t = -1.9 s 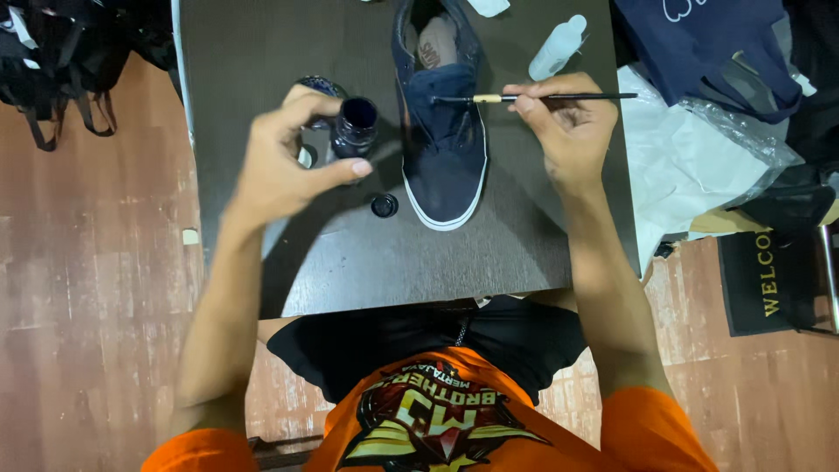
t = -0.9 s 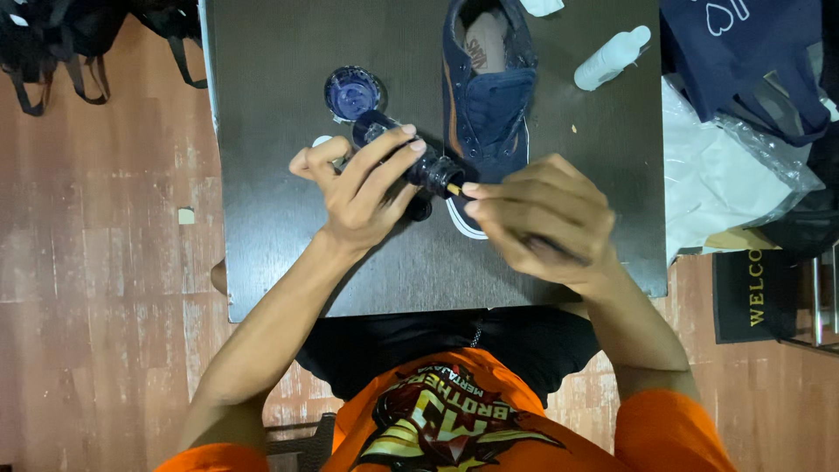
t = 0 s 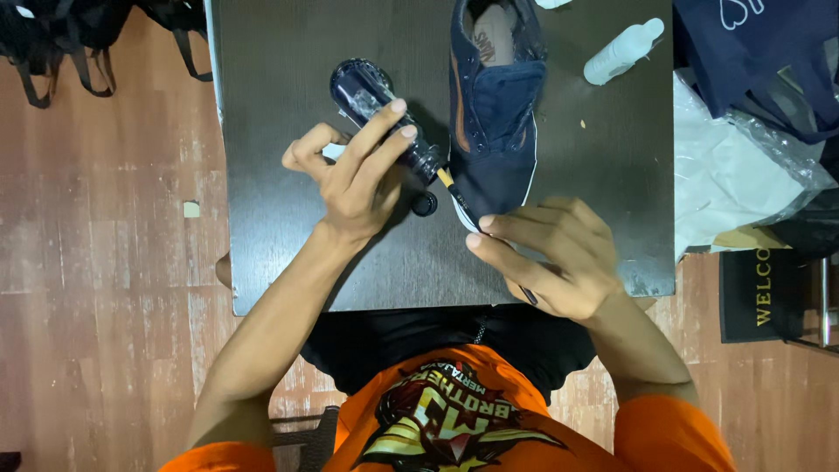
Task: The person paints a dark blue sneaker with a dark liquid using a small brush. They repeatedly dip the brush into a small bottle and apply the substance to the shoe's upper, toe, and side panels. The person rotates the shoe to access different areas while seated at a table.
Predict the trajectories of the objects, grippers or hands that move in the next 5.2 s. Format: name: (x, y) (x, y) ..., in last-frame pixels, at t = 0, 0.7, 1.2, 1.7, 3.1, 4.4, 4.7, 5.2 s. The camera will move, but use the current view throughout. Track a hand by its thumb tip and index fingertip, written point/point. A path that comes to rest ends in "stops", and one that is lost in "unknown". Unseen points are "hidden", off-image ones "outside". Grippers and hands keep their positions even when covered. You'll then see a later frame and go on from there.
small dark dye bottle: (385, 121) (384, 113) (366, 174) (394, 191) (406, 190) stops
thin black paintbrush with tan band: (480, 228) (583, 173) (639, 123) (649, 115) (638, 123) (627, 152) (626, 160) (622, 150)
left hand: (378, 137)/(419, 132) (383, 130)/(394, 106) (340, 168)/(394, 160) (365, 188)/(404, 196) (396, 187)/(436, 186) (416, 205)/(420, 192) (415, 214)/(422, 190) (413, 212)/(416, 185)
right hand: (511, 236)/(473, 239) (640, 175)/(643, 174) (693, 119)/(689, 109) (690, 109)/(688, 95) (667, 115)/(669, 106) (646, 157)/(626, 157) (640, 152)/(623, 149) (638, 148)/(624, 150)

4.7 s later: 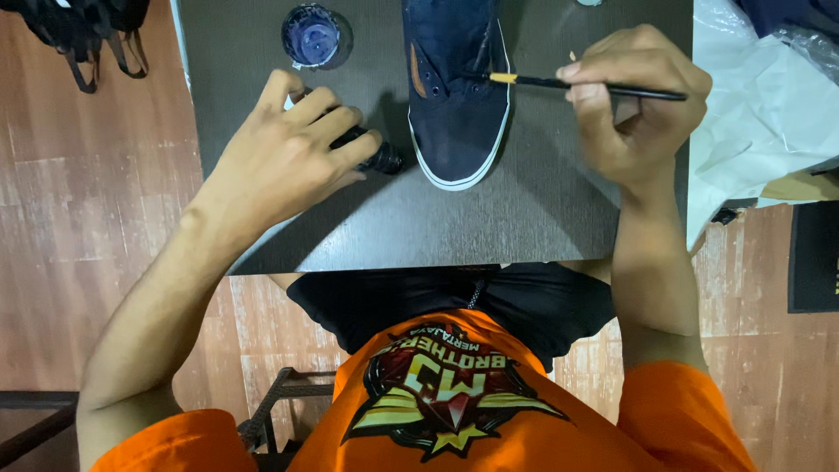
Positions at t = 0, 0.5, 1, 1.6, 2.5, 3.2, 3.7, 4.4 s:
small dark dye bottle: (351, 144) (352, 144) (348, 142) (337, 116) (329, 108) (326, 103) (340, 118) (337, 115)
thin black paintbrush with tan band: (572, 85) (566, 73) (580, 58) (534, 111) (476, 131) (504, 64) (585, 44) (549, 70)
left hand: (365, 167)/(361, 140) (363, 166)/(355, 135) (356, 163)/(349, 127) (357, 156)/(344, 93) (353, 140)/(332, 91) (353, 138)/(317, 89) (369, 145)/(332, 104) (361, 134)/(336, 100)
right hand: (584, 72)/(570, 71) (583, 68)/(571, 73) (602, 46)/(585, 57) (561, 97)/(559, 98) (489, 132)/(482, 136) (549, 32)/(551, 23) (616, 37)/(605, 43) (568, 66)/(558, 86)

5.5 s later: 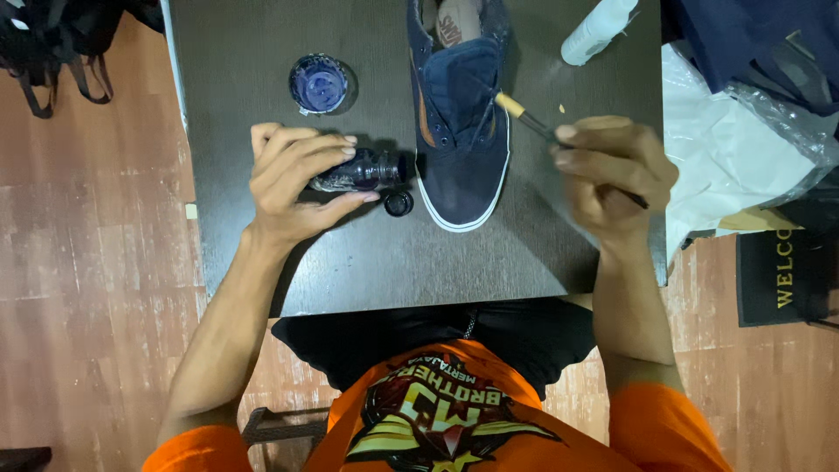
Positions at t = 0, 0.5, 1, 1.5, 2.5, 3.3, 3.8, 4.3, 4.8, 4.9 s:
thin black paintbrush with tan band: (554, 138) (586, 161) (484, 210) (510, 142) (507, 176) (540, 186) (466, 216) (506, 142) (583, 96) (590, 99)
left hand: (379, 186)/(358, 154) (380, 194)/(348, 156) (387, 192)/(371, 164) (385, 197)/(351, 159) (376, 188)/(350, 153) (367, 185)/(342, 146) (381, 186)/(376, 167) (382, 181)/(352, 146) (390, 185)/(345, 148) (389, 190)/(347, 152)
right hand: (580, 136)/(556, 169) (631, 160)/(618, 165) (490, 222)/(488, 221) (545, 114)/(540, 111) (519, 186)/(504, 201) (541, 218)/(541, 213) (483, 226)/(468, 223) (541, 123)/(537, 118) (636, 91)/(633, 84) (657, 109)/(657, 104)

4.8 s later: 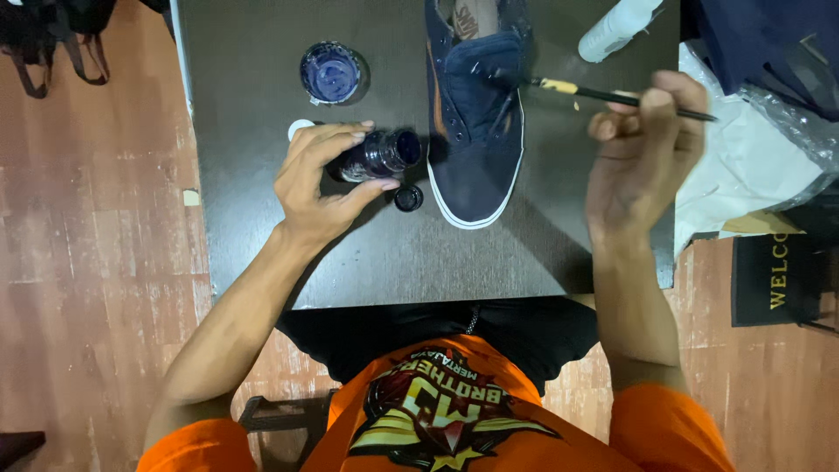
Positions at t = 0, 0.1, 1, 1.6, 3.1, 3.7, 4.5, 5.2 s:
small dark dye bottle: (372, 155) (374, 157) (373, 158) (373, 158) (373, 153) (386, 168) (380, 160) (380, 164)
thin black paintbrush with tan band: (603, 96) (613, 99) (548, 164) (554, 142) (574, 165) (478, 221) (538, 123) (550, 158)
left hand: (403, 181)/(358, 142) (402, 185)/(360, 146) (392, 176)/(360, 141) (392, 176)/(361, 142) (392, 174)/(360, 139) (403, 182)/(396, 168) (407, 185)/(367, 149) (404, 181)/(373, 144)
right hand: (660, 92)/(656, 85) (682, 112)/(681, 107) (574, 198)/(542, 181) (567, 174)/(543, 166) (591, 173)/(578, 172) (483, 230)/(463, 238) (592, 108)/(590, 95) (590, 165)/(561, 164)

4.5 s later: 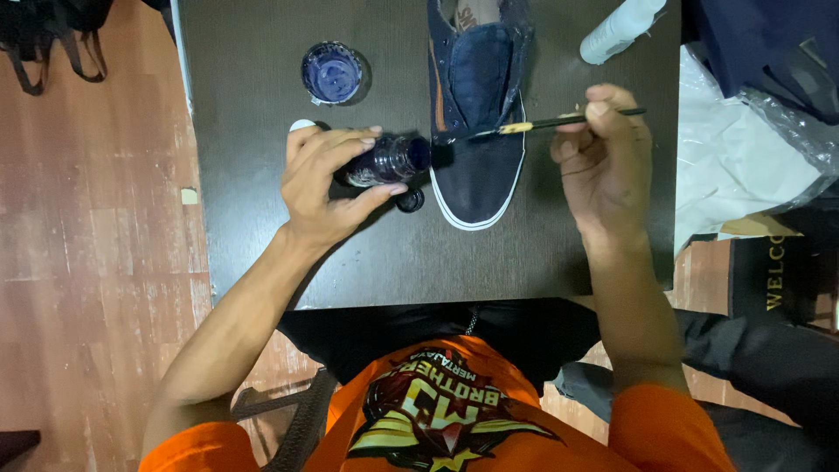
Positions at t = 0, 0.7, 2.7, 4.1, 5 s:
small dark dye bottle: (381, 160) (382, 164) (374, 164) (387, 190) (378, 192)
thin black paintbrush with tan band: (540, 125) (553, 159) (770, 292) (538, 198) (597, 213)
left hand: (409, 186)/(369, 149) (406, 182)/(376, 144) (400, 188)/(354, 157) (400, 212)/(382, 173) (391, 226)/(372, 175)
right hand: (594, 109)/(592, 96) (593, 167)/(565, 166) (809, 430)/(809, 436) (587, 197)/(586, 189) (643, 223)/(649, 212)

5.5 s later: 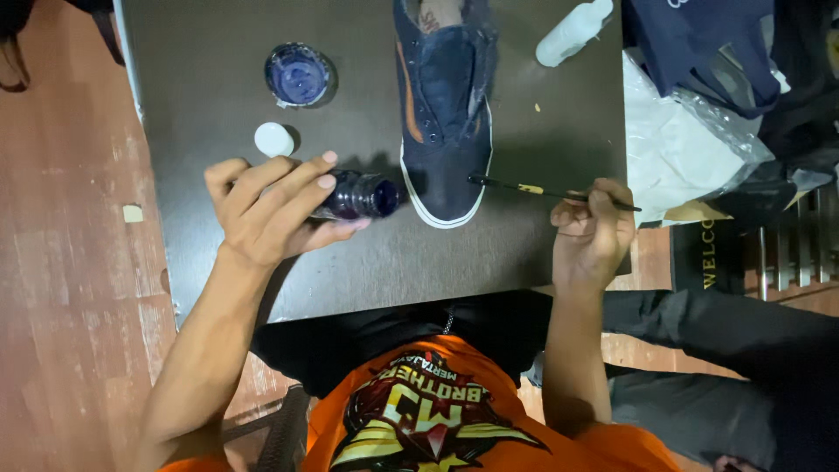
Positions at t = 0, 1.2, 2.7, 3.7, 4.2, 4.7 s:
small dark dye bottle: (346, 195) (435, 267) (431, 285) (434, 292) (439, 292) (442, 292)
thin black paintbrush with tan band: (553, 194) (555, 205) (481, 230) (490, 221) (533, 228) (530, 197)
left hand: (362, 229)/(337, 182) (462, 288)/(425, 242) (452, 311)/(430, 264) (452, 315)/(432, 269) (454, 316)/(430, 273) (458, 316)/(439, 270)
right hand: (597, 194)/(600, 187) (592, 215)/(596, 206) (496, 248)/(474, 253) (510, 231)/(488, 244) (546, 219)/(539, 232) (541, 189)/(536, 203)

